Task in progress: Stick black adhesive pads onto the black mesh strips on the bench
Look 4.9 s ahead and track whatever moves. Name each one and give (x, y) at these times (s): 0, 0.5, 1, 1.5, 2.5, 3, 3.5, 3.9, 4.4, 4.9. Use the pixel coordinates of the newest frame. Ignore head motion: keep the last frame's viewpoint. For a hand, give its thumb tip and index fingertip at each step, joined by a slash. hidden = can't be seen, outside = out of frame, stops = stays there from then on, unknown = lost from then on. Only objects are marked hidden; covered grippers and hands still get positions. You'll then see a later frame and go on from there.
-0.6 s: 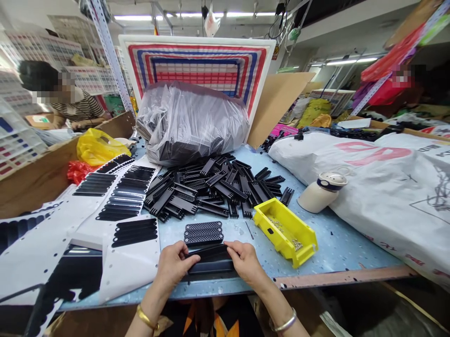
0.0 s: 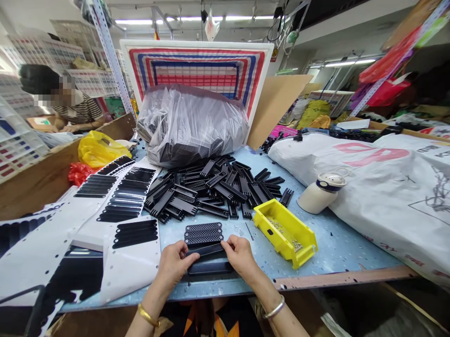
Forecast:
black mesh strip with pad: (207, 252) (205, 254) (207, 253) (206, 253) (197, 251) (192, 250) stops
black adhesive pad: hidden hidden hidden hidden hidden hidden (136, 237) (164, 215) (182, 254) (197, 251)
left hand: (196, 253)/(187, 257) (196, 257)/(193, 258) (196, 255)/(193, 257) (211, 274)/(227, 255) (121, 253)/(116, 257) (117, 244)/(122, 248) (125, 241)/(128, 251) (116, 247)/(121, 244) (166, 248)/(169, 252) (184, 249)/(181, 251)
right hand: (222, 241)/(228, 252) (212, 245)/(221, 252) (225, 244)/(225, 259) (224, 245)/(226, 258) (161, 255)/(159, 253) (140, 248)/(138, 242) (126, 244)/(128, 245) (170, 204)/(178, 207) (201, 251)/(196, 250) (209, 253)/(201, 249)

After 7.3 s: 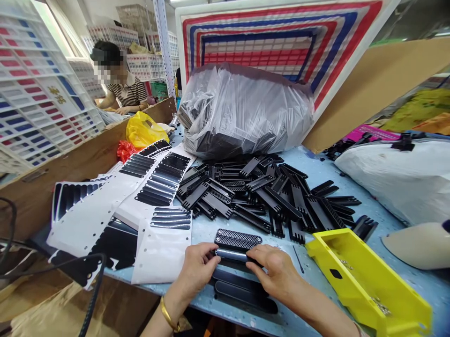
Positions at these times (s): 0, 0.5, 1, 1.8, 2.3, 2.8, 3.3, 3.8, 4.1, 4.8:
black adhesive pad: (231, 255) (231, 255) (231, 255) (231, 256) (231, 256) (230, 256) (231, 256) (231, 256) (231, 257) (240, 258)
black mesh strip: (231, 260) (231, 260) (231, 262) (231, 261) (231, 262) (231, 261) (231, 262) (231, 262) (231, 262) (242, 262)
left hand: (217, 257)/(220, 248) (218, 258)/(221, 249) (218, 256)/(220, 248) (216, 248)/(218, 257) (218, 257)/(225, 250) (217, 248)/(220, 252) (219, 253)/(221, 251) (218, 247)/(219, 253) (218, 247)/(219, 256) (229, 275)/(248, 265)

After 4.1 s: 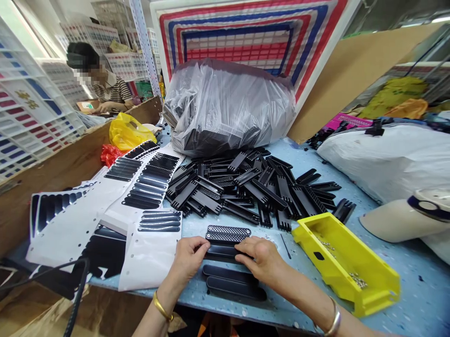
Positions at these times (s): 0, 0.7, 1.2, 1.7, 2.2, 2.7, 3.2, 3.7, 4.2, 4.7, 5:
white backing sheet with black pads: (151, 249) (151, 249) (151, 249) (151, 249) (151, 249) (151, 249) (151, 249) (151, 249) (161, 259) (150, 275) (141, 281)
black adhesive pad: (222, 251) (230, 251) (231, 251) (231, 253) (235, 253) (230, 253) (232, 252) (229, 258) hidden hidden hidden
black mesh strip: (222, 256) (234, 256) (234, 255) (235, 255) (239, 256) (233, 256) (233, 258) (226, 263) (212, 267) stops
left hand: (208, 243)/(210, 252) (219, 269)/(237, 257) (230, 280)/(239, 261) (230, 282)/(239, 263) (238, 283)/(249, 264) (244, 287)/(251, 272) (223, 271)/(227, 260) (208, 251)/(209, 263) (153, 239)/(151, 227) (145, 255)/(142, 255) (143, 237)/(148, 236)
right hand: (238, 255)/(232, 251) (237, 256)/(231, 251) (238, 256)/(233, 255) (251, 259)/(247, 255) (246, 254)/(246, 253) (252, 244)/(250, 259) (247, 248)/(245, 260) (249, 254)/(253, 270) (212, 247)/(207, 248) (171, 225)/(169, 223) (164, 228)/(161, 235)

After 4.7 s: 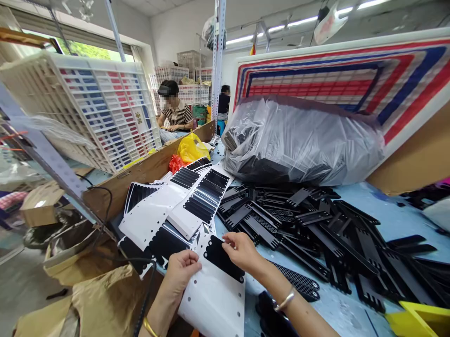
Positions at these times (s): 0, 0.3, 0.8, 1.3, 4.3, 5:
white backing sheet with black pads: (217, 288) (216, 291) (214, 294) (219, 292) (208, 241) (208, 241)
black adhesive pad: hidden (228, 258) (218, 254) (223, 262) hidden hidden
left hand: (202, 265)/(198, 264) (208, 248)/(208, 248) (212, 243)/(212, 252) (223, 248)/(222, 260) (262, 280)/(260, 276) (271, 276)/(268, 272)
right hand: (224, 244)/(220, 242) (221, 245)/(217, 251) (225, 259)/(215, 253) (221, 244)/(222, 253) unknown

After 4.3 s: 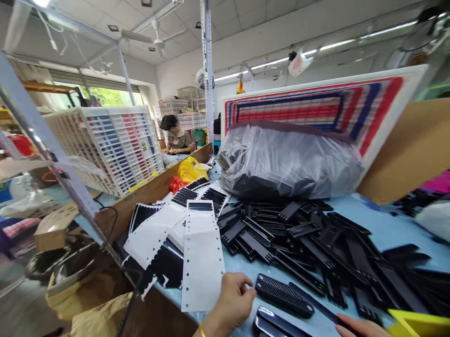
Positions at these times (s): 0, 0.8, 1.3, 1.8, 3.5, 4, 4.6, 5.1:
black adhesive pad: hidden hidden (304, 303) (285, 305) hidden (265, 281) (286, 305) (278, 301)
black mesh strip: (283, 300) (280, 299) (278, 299) (285, 307) hidden hidden (285, 310) (278, 306)
left hand: (254, 292)/(254, 289) (266, 290)/(263, 286) (257, 296)/(261, 289) (258, 299)/(263, 290) (259, 275)/(255, 282) (257, 274)/(253, 282) (255, 286)/(257, 282) (259, 296)/(262, 290)

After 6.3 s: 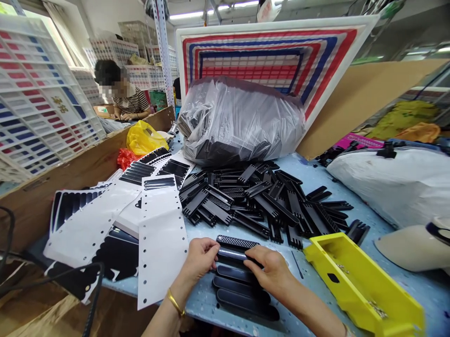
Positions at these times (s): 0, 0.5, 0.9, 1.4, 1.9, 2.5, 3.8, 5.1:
white backing sheet with black pads: (162, 240) (162, 240) (162, 240) (162, 240) (162, 240) (162, 240) (165, 240) (163, 271)
black adhesive pad: (233, 255) (234, 256) (234, 256) (234, 256) (233, 257) (238, 259) (241, 260) hidden
left hand: (220, 247)/(221, 250) (219, 247)/(221, 250) (220, 247)/(220, 250) (220, 247)/(219, 251) (223, 246)/(220, 251) (222, 248)/(220, 252) (156, 239)/(154, 243) (149, 246)/(155, 242)
right hand: (248, 259)/(241, 258) (246, 262)/(239, 259) (246, 263)/(239, 256) (246, 262)/(239, 255) (246, 261)/(239, 255) (257, 251)/(250, 253) (274, 252)/(273, 263) (171, 239)/(168, 243)

